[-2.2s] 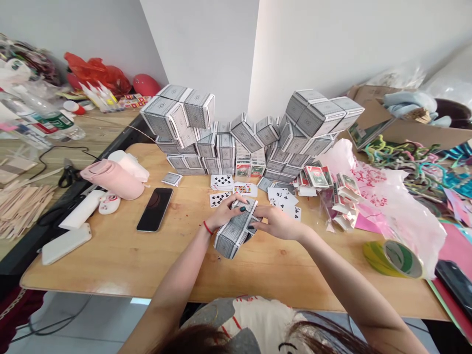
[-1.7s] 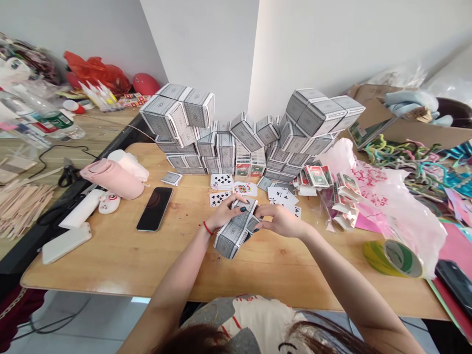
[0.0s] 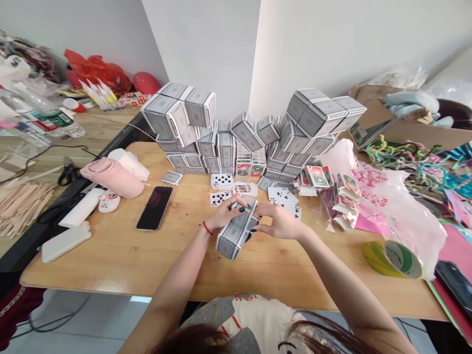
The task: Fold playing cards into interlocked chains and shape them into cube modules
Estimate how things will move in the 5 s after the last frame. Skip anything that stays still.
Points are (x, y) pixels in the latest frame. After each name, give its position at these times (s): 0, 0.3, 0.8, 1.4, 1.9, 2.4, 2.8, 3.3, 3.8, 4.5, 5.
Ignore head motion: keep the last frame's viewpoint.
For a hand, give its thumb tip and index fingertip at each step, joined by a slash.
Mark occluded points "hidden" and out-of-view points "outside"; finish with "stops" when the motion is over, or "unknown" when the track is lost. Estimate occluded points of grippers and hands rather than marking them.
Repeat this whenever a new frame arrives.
gray folded playing-card cube module: (237, 229) (237, 229) (237, 229) (239, 230) (249, 221) (255, 219) (255, 219) (253, 228) (253, 230) (251, 227) (248, 218)
left hand: (245, 210)/(247, 209) (246, 210)/(247, 210) (245, 208)/(245, 208) (232, 198)/(237, 200) (251, 219)/(251, 202) unknown
right hand: (253, 229)/(256, 226) (255, 226)/(258, 217) (253, 222)/(257, 214) (250, 224)/(248, 209) (253, 226)/(254, 210) (255, 227)/(258, 207) (256, 228)/(260, 205) (253, 237)/(255, 209) (262, 234)/(256, 208) (260, 227)/(258, 205) (267, 221)/(265, 208)

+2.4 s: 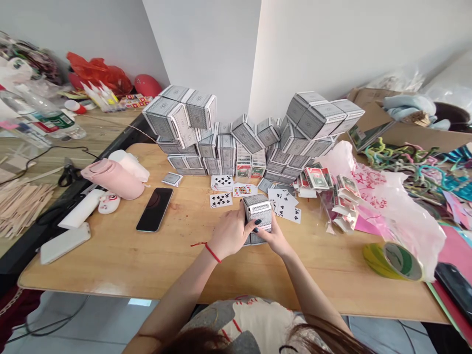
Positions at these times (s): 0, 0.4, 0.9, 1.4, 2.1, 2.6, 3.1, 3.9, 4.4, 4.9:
gray folded playing-card cube module: (255, 220) (256, 220) (253, 229) (253, 231) (251, 228) (248, 219) (248, 216) (245, 222) stops
right hand: (256, 228)/(258, 208) (257, 229)/(260, 206) (253, 238)/(255, 211) (262, 235)/(256, 210) (260, 228)/(258, 207) (267, 222)/(265, 209) (261, 211)/(260, 204) (256, 217)/(254, 199) stops

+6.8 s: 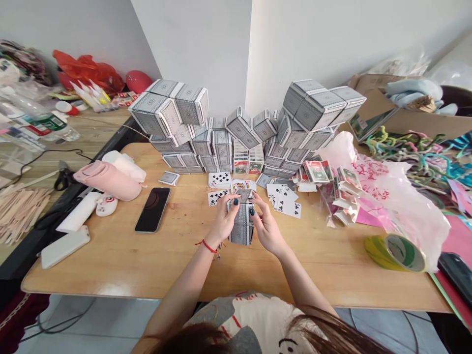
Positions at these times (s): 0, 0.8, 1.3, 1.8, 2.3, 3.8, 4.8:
gray folded playing-card cube module: (242, 216) (241, 213) (240, 212) (241, 211) (240, 210) (243, 208) (245, 205)
left hand: (236, 204)/(239, 199) (232, 200)/(233, 188) (230, 196)/(232, 186) (231, 196)/(233, 186) (229, 195)/(232, 185) (231, 198)/(228, 184) (232, 199)/(229, 186)
right hand: (252, 215)/(249, 200) (251, 220)/(255, 194) (255, 218)/(257, 193) (257, 217)/(258, 192) (256, 217)/(257, 192) (257, 212)/(257, 193) (261, 212)/(253, 198)

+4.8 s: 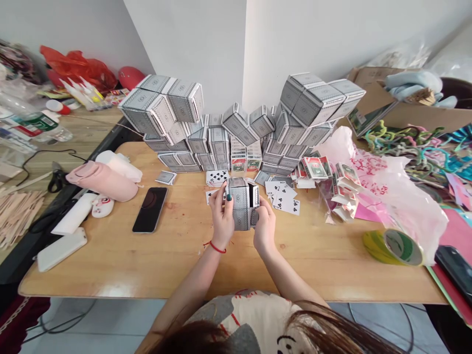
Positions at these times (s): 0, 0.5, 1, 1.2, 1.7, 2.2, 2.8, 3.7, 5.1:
gray folded playing-card cube module: (243, 204) (243, 203) (245, 203) (244, 203) (240, 205) (242, 209) (243, 212) (244, 214) (239, 201)
left hand: (229, 198)/(226, 184) (230, 198)/(227, 184) (232, 199)/(228, 184) (233, 199)/(228, 185) (226, 195)/(223, 183) (229, 198)/(228, 186) (231, 200)/(229, 189) (233, 204)/(230, 192) (232, 215)/(230, 209)
right hand: (259, 210)/(251, 197) (256, 209)/(253, 198) (258, 208)/(253, 199) (258, 210)/(253, 201) (251, 209)/(246, 194) (255, 201)/(254, 193) (256, 203)/(255, 189) (256, 205)/(252, 194) (246, 218)/(244, 207)

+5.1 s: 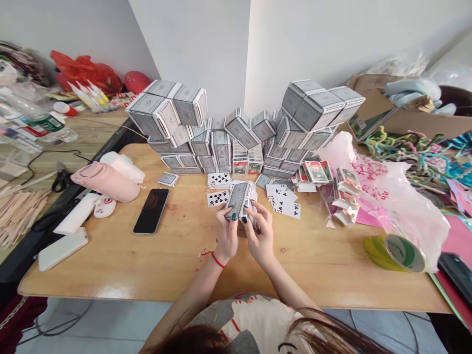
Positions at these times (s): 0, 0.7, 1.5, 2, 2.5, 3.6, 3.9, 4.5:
gray folded playing-card cube module: (240, 204) (238, 207) (233, 210) (234, 209) (240, 207) (252, 217) stops
left hand: (233, 217)/(231, 211) (231, 209)/(223, 203) (214, 200)/(233, 196) (215, 201)/(232, 200) unknown
right hand: (247, 220)/(245, 210) (251, 221)/(249, 204) (241, 227)/(242, 206) (244, 223)/(240, 212) (244, 226)/(249, 204) (253, 234)/(255, 209) stops

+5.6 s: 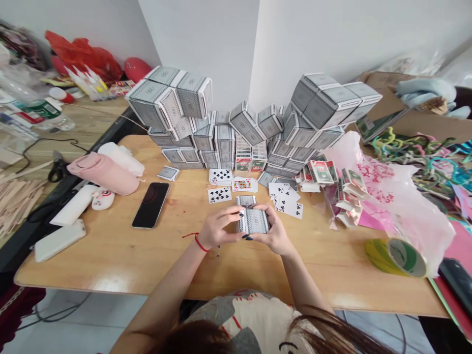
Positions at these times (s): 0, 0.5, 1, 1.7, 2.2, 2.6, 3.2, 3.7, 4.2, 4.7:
gray folded playing-card cube module: (252, 217) (252, 217) (252, 218) (252, 218) (252, 216) (253, 216) (245, 205) (252, 208) (250, 205) (252, 215)
left hand: (243, 236)/(243, 220) (243, 236)/(242, 219) (238, 236)/(243, 221) (239, 234)/(244, 229) (240, 231)/(242, 222) (256, 232)/(244, 202) (266, 234)/(267, 196) (235, 203)/(235, 192) (234, 202)/(233, 190) (234, 198)/(242, 197)
right hand: (249, 238)/(254, 211) (248, 239)/(252, 211) (250, 236)/(253, 211) (250, 234)/(254, 210) (248, 233)/(255, 209) (255, 229)/(258, 207) unknown

